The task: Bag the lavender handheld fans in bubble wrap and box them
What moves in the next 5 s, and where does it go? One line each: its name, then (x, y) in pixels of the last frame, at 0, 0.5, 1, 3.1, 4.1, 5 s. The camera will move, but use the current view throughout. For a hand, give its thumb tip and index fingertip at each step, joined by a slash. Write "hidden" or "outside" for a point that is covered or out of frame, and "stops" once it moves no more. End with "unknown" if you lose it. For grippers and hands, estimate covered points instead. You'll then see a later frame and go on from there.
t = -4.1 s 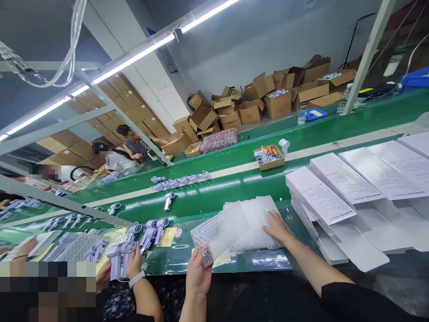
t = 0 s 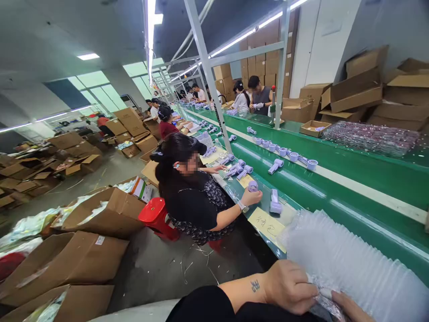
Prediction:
lavender handheld fan: (276, 202) (276, 202) (276, 195) outside (380, 264) (401, 189)
bubble wrap bag: (325, 300) (267, 253) (243, 233) outside (375, 259) (399, 188)
white product box: outside outside outside outside outside (366, 217)
left hand: (316, 304)/(312, 294) (261, 257)/(264, 261) (240, 233)/(242, 239) outside (366, 241)/(358, 230) (391, 185)/(379, 181)

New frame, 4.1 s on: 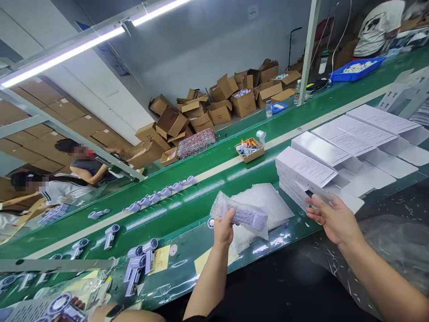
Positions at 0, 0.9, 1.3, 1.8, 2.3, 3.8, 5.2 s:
lavender handheld fan: (243, 216) (221, 166) (229, 165) (235, 167) (234, 168) hidden hidden
lavender handheld fan: (212, 223) (212, 223) (212, 223) (214, 228) (216, 233) (297, 231) (283, 227)
bubble wrap bag: (240, 216) (220, 166) (229, 164) (235, 167) (234, 168) hidden hidden
bubble wrap bag: hidden hidden hidden hidden (262, 197) (278, 212) (286, 227)
white product box: (319, 193) (232, 175) (234, 171) (233, 167) (260, 154) stops
left hand: (232, 210)/(229, 206) (218, 166)/(215, 167) (232, 164)/(226, 163) (216, 185)/(217, 183) (217, 232)/(218, 235) (275, 210)/(275, 211) (296, 244)/(280, 217)
right hand: (316, 198)/(321, 193) (236, 178)/(235, 173) (236, 176)/(235, 169) (240, 173)/(236, 165) (239, 205)/(239, 206) (296, 216)/(289, 212) (305, 230)/(304, 234)

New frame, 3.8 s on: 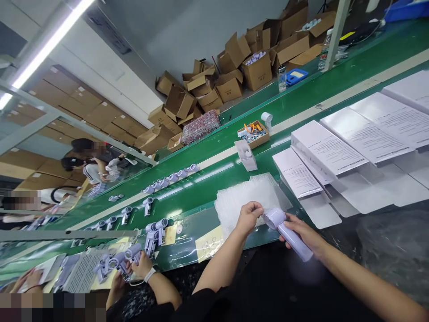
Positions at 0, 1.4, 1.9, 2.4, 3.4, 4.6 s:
lavender handheld fan: (287, 232) (255, 252) (212, 230) (187, 196) (212, 157) (219, 156)
bubble wrap bag: (267, 213) (258, 245) (223, 219) (202, 192) (219, 161) (227, 160)
white product box: (296, 173) (296, 173) (282, 167) (220, 160) (228, 165) (221, 157)
left hand: (264, 211)/(264, 211) (266, 264)/(258, 228) (201, 215)/(206, 212) (185, 196)/(188, 194) (213, 170)/(213, 165) (220, 169)/(220, 166)
right hand: (283, 221)/(279, 214) (272, 259)/(273, 259) (269, 191)/(269, 196) (225, 162)/(219, 159) (227, 167)/(226, 158) (233, 164)/(229, 155)

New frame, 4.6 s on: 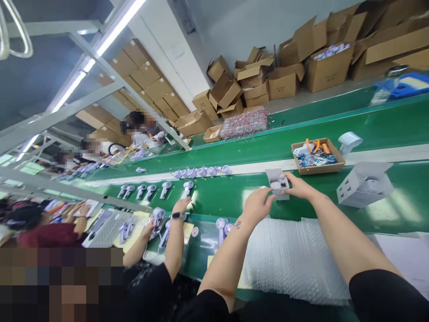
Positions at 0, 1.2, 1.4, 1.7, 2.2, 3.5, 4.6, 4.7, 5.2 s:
lavender handheld fan: (229, 230) outside outside outside outside outside (233, 237) (235, 221) (264, 179)
bubble wrap bag: hidden (337, 266) (337, 262) (359, 290) outside outside (232, 236) (235, 220) (263, 179)
white product box: (278, 184) (333, 184) stops
white product box: hidden (424, 285) (424, 285) (424, 285) (424, 285) (424, 285) (283, 196) (276, 192) (273, 188)
left hand: (270, 199)/(270, 194) (344, 304)/(337, 294) (347, 298)/(347, 297) (352, 305)/(353, 304) outside outside (214, 230)/(217, 223) (220, 219)/(219, 212) (260, 177)/(257, 175)
right hand: (284, 192)/(280, 177) outside outside outside outside outside (294, 202)/(282, 182) (283, 194)/(274, 176) (274, 192)/(272, 178)

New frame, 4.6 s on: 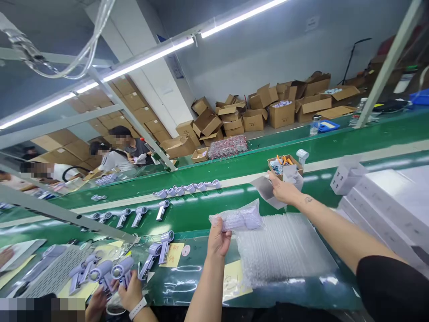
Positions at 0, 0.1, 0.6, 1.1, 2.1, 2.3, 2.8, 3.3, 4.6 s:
lavender handheld fan: (237, 219) (237, 206) (254, 176) (258, 177) (264, 181) (266, 182) (268, 180) hidden hidden
lavender handheld fan: (213, 240) (213, 240) (213, 240) (213, 240) (213, 240) (215, 240) (232, 237) (359, 317) (352, 299)
bubble wrap bag: (236, 219) (237, 207) (253, 177) (257, 179) (264, 181) (266, 182) (268, 180) hidden hidden
bubble wrap bag: hidden hidden hidden hidden hidden hidden (306, 228) (316, 239) (354, 257)
white product box: (268, 191) (262, 190) (259, 193) (262, 186) (264, 190) (266, 190) (271, 184) stops
left hand: (221, 216)/(220, 215) (225, 207)/(222, 205) (250, 177)/(248, 176) (268, 179)/(267, 171) (248, 193)/(242, 185) (225, 223)/(218, 220) (239, 239)/(239, 245) (320, 265)/(314, 265) (343, 279)/(348, 283)
right hand: (277, 189)/(266, 176) (268, 187)/(260, 175) (261, 192)/(258, 181) (262, 192)/(260, 182) (267, 189)/(265, 181) (269, 187)/(268, 178) (261, 222)/(260, 226) (353, 294)/(353, 295) (358, 274)/(348, 262)

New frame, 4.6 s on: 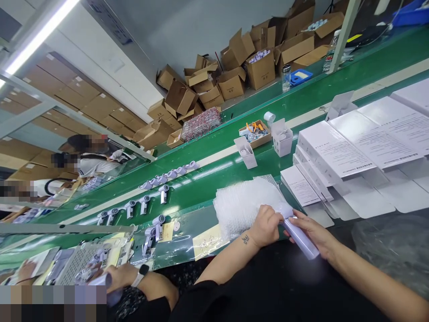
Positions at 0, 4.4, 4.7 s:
lavender handheld fan: (298, 233) (227, 148) (226, 154)
bubble wrap bag: (280, 209) (226, 148) (226, 154)
white product box: (299, 186) (239, 162) (234, 160)
left hand: (278, 225)/(283, 226) (232, 157)/(230, 153) (225, 165)/(228, 161)
right hand: (288, 219)/(288, 210) (237, 165)/(235, 151) (239, 163)/(235, 150)

